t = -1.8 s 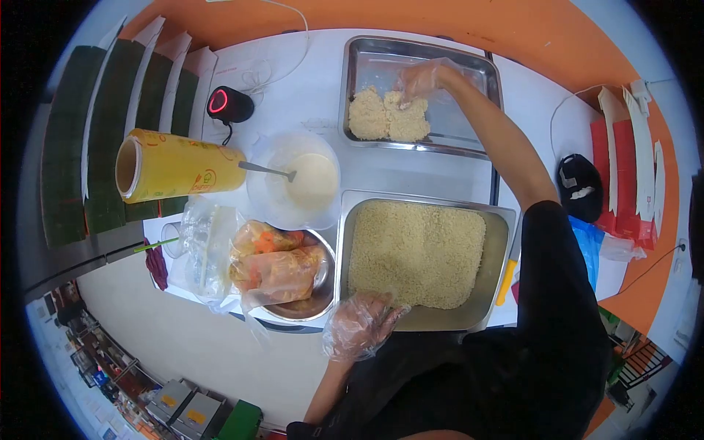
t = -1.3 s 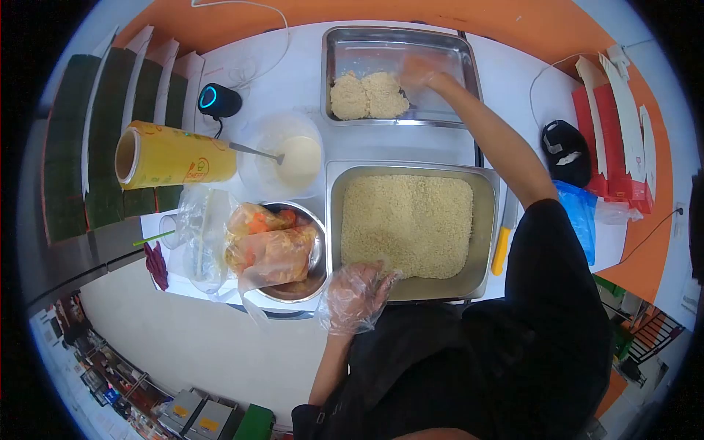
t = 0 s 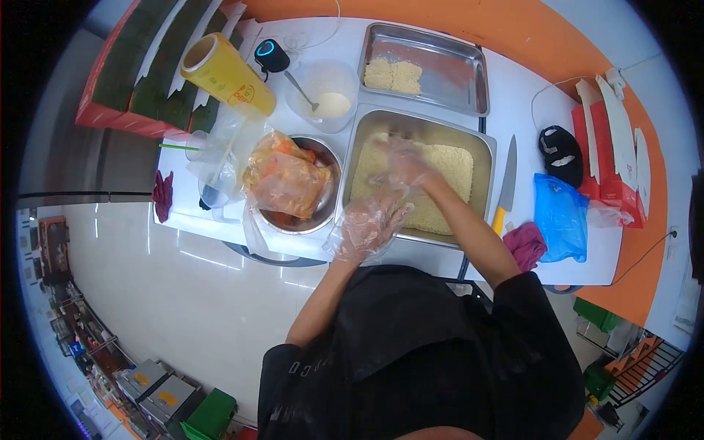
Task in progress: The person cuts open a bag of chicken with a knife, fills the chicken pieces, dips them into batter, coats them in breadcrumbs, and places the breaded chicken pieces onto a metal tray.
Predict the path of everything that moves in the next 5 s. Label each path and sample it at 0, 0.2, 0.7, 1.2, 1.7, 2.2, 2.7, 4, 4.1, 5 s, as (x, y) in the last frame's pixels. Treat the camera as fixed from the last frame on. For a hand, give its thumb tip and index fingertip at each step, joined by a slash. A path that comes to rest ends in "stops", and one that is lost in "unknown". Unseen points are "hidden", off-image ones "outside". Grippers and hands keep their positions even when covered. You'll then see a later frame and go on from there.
left hand: (406, 210)/(401, 192) (402, 205)/(397, 191) (399, 207)/(394, 193) (400, 205)/(395, 191) (397, 206)/(391, 192) (404, 191)/(395, 166) (427, 156)/(423, 151) (407, 153)/(414, 144) (413, 167)/(417, 160) (432, 217)/(419, 223)
right hand: (374, 177)/(377, 136) (367, 186)/(366, 156) (372, 171)/(373, 143) (385, 187)/(389, 168) (402, 193)/(390, 167) (410, 179)/(419, 164) (433, 168)/(418, 165) (431, 166)/(456, 143) (427, 164)/(463, 139) (420, 141)/(493, 128)

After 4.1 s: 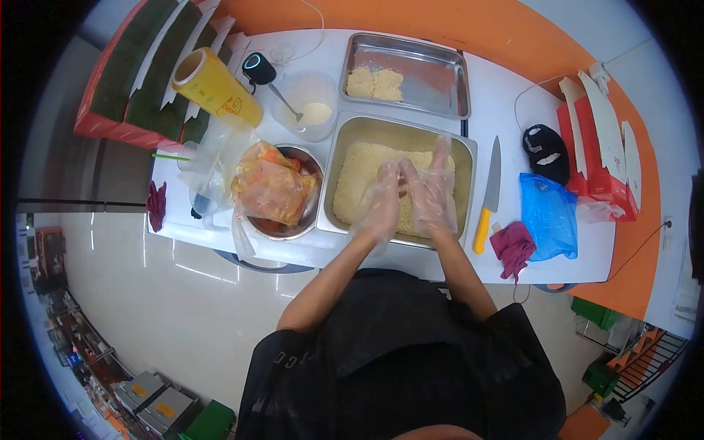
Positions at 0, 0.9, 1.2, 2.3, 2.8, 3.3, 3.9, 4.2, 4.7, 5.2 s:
clear plastic bag of marinated chicken: (274, 192) (274, 192) (274, 192) (274, 192) (274, 192) (274, 192) (274, 192) (275, 193) (284, 202) (287, 201)
left hand: (390, 169)/(397, 164) (411, 217)/(399, 224) (378, 176)/(381, 175) (387, 151)/(400, 148) (423, 197)/(410, 156) (359, 153)/(401, 153) (231, 207)/(231, 179) (242, 211)/(229, 182) (247, 221)/(236, 190) (246, 222)/(237, 198)
right hand: (403, 166)/(440, 141) (396, 144)/(468, 127) (411, 155)/(431, 132) (400, 189)/(399, 161) (420, 163)/(432, 143) (378, 176)/(398, 151) (293, 156)/(301, 134) (245, 178)/(239, 169) (268, 187)/(264, 182) (289, 186)/(278, 186)

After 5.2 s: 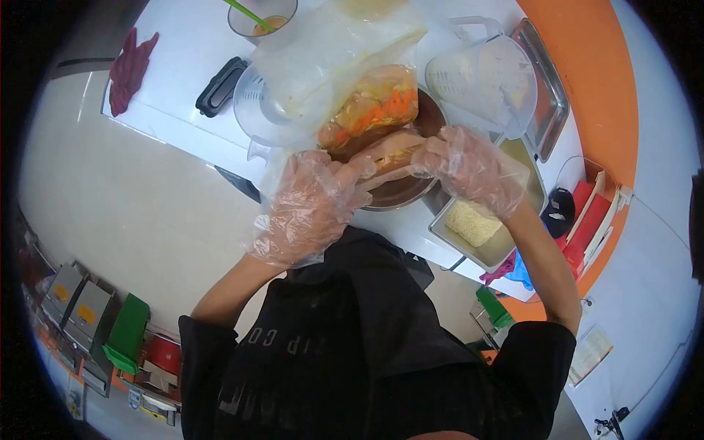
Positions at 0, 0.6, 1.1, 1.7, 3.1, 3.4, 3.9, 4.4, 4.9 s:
clear plastic bag of marinated chicken: (387, 161) (382, 162) (372, 167) (378, 173) (373, 193) (376, 189) hidden hidden hidden
slim marinated chicken piece: hidden hidden (374, 170) (382, 175) (397, 160) (399, 152) (406, 168) (417, 165) (423, 163)
left hand: (359, 198)/(371, 162) (348, 205)/(377, 192) (353, 213)/(375, 191) (363, 215)/(362, 162) (403, 190)/(387, 126) (385, 161)/(365, 112) (408, 184)/(393, 110) (423, 189)/(419, 115) (430, 185)/(425, 120)
right hand: (432, 171)/(418, 162) (409, 174)/(398, 160) (393, 171)/(381, 167) (385, 186)/(380, 167) (409, 181)/(401, 142) (429, 165)/(427, 131) (436, 189)/(429, 152) (437, 180)/(434, 150) (449, 174)/(451, 148)

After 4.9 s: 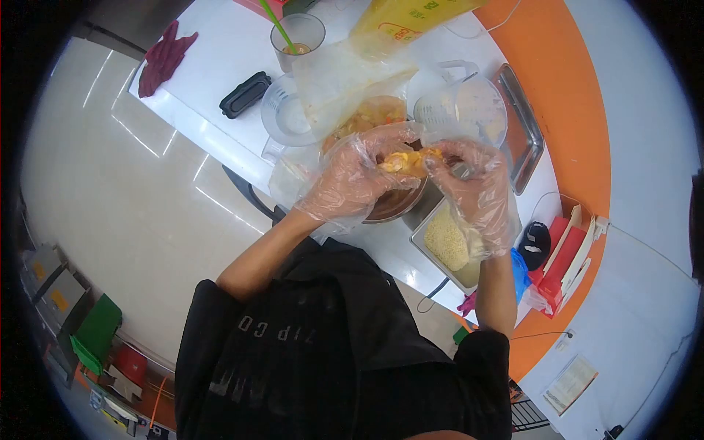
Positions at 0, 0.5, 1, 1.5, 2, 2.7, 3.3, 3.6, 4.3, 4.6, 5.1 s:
slim marinated chicken piece: (408, 162) (478, 140) (470, 116) (435, 122) (438, 123) (436, 128) (444, 122) (466, 107) (475, 108) (465, 120) (470, 109)
left hand: (413, 180)/(411, 132) (384, 170)/(375, 116) (359, 164)/(340, 112) (372, 155)/(346, 105) (375, 152)/(347, 103) (376, 152)/(345, 102) (380, 154)/(353, 100) (378, 156)/(352, 103) (382, 161)/(356, 105) (382, 161)/(358, 105) (374, 162)/(349, 105)
right hand: (427, 169)/(429, 149) (512, 152)/(514, 137) (496, 120)/(498, 112) (461, 107)/(462, 109) (466, 103)/(469, 103) (452, 115)/(455, 119) (459, 115)/(459, 115) (503, 99)/(504, 102) (508, 110)/(509, 111) (488, 129)/(493, 128) (493, 124)/(494, 121)

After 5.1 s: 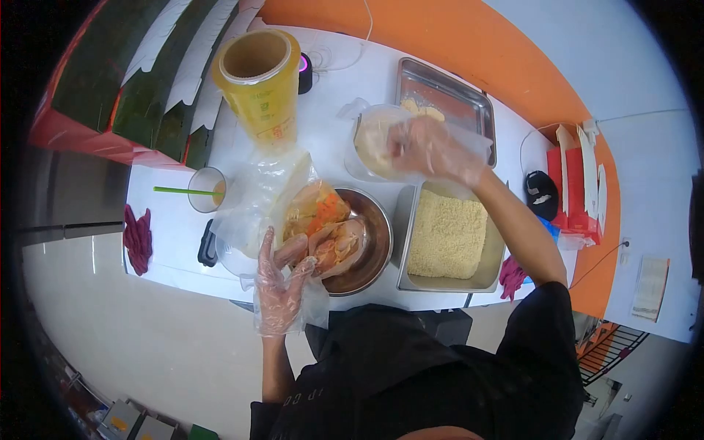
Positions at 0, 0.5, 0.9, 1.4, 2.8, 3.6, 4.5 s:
clear plastic bag of marinated chicken: (337, 246) (338, 249) (345, 250) (354, 254) (366, 249) (315, 285) (317, 286)
slim marinated chicken piece: (380, 144) (386, 124) (464, 155) (519, 238) (432, 231) (432, 231) hidden
left hand: (311, 263)/(271, 229) (313, 266)/(271, 228) (338, 276)/(305, 236) (435, 234)/(418, 216) (387, 256)/(379, 253) (293, 315)/(280, 303) (295, 297)/(285, 283)
right hand: (397, 152)/(397, 147) (411, 109)/(415, 103) (503, 152)/(504, 142) (552, 253)/(555, 247) (486, 187)/(483, 177) (324, 270)/(331, 257) (327, 275)/(327, 268)

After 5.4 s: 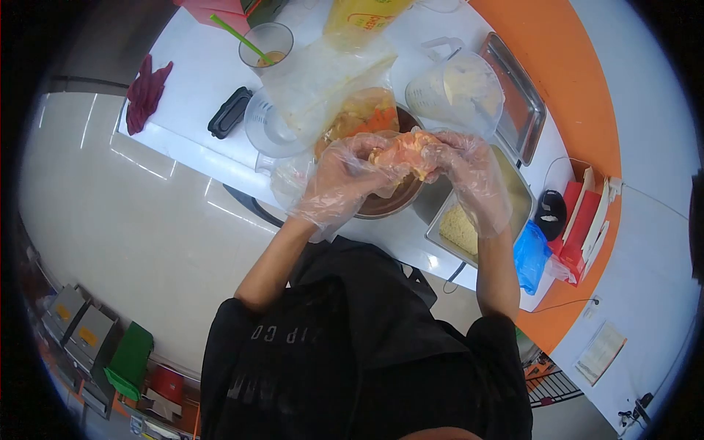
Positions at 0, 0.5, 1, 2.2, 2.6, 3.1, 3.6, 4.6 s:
broad pink marinated chicken piece: (406, 154) (386, 158) (386, 155) (375, 164) (391, 145) (384, 133) (391, 153) (395, 155)
left hand: (394, 180)/(390, 153) (387, 175)/(381, 152) (367, 178)/(368, 155) (347, 188)/(355, 148) (354, 145)/(361, 130) (375, 126)/(365, 107) (401, 165)/(399, 127) (395, 166)/(397, 143)
right hand: (427, 150)/(416, 141) (399, 166)/(396, 136) (422, 137)/(409, 136) (422, 162)/(417, 151) (431, 155)/(430, 140) (428, 160)/(428, 147) (420, 168)/(409, 139) (415, 168)/(413, 138)

